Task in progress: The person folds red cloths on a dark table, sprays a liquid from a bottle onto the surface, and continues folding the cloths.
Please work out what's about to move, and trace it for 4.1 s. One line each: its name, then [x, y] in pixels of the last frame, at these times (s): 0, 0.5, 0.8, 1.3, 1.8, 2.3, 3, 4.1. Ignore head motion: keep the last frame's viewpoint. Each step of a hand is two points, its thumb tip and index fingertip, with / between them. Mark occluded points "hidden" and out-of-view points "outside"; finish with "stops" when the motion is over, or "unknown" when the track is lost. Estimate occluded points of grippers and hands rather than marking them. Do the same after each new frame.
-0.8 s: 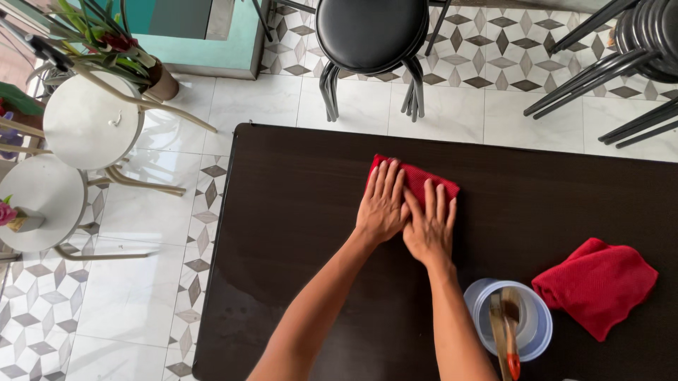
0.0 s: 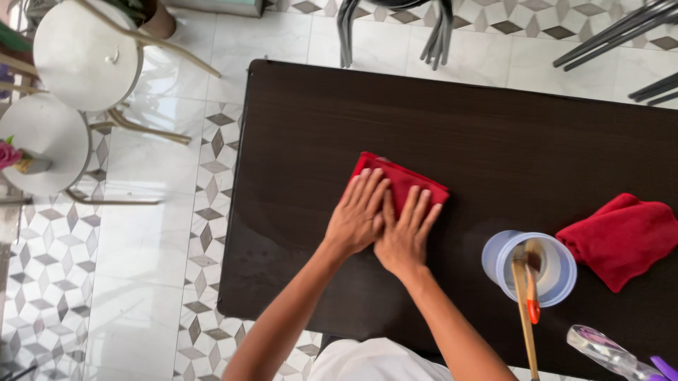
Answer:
folded red cloth: [398, 188] [328, 102] [294, 101] [306, 184] [426, 131] [519, 129] [340, 183] [500, 135]
left hand: [381, 214]/[383, 179] [311, 126]/[310, 92] [284, 127]/[270, 96] [314, 208]/[291, 182] [422, 156]/[410, 121] [503, 150]/[514, 111] [323, 214]/[317, 180] [494, 163]/[502, 120]
right hand: [380, 223]/[390, 190] [308, 145]/[317, 107] [285, 135]/[279, 104] [315, 215]/[302, 189] [420, 165]/[419, 136] [492, 156]/[525, 128] [323, 222]/[327, 187] [479, 181]/[500, 141]

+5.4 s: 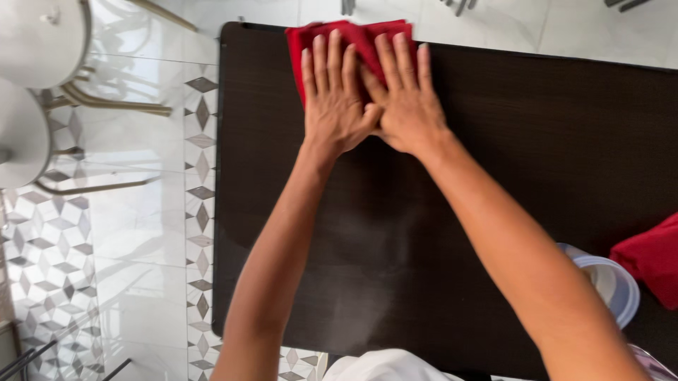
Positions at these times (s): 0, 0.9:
folded red cloth: [351, 61] [442, 206]
left hand: [379, 99]/[346, 45] [436, 255]/[441, 217]
right hand: [365, 124]/[363, 61] [441, 236]/[448, 205]

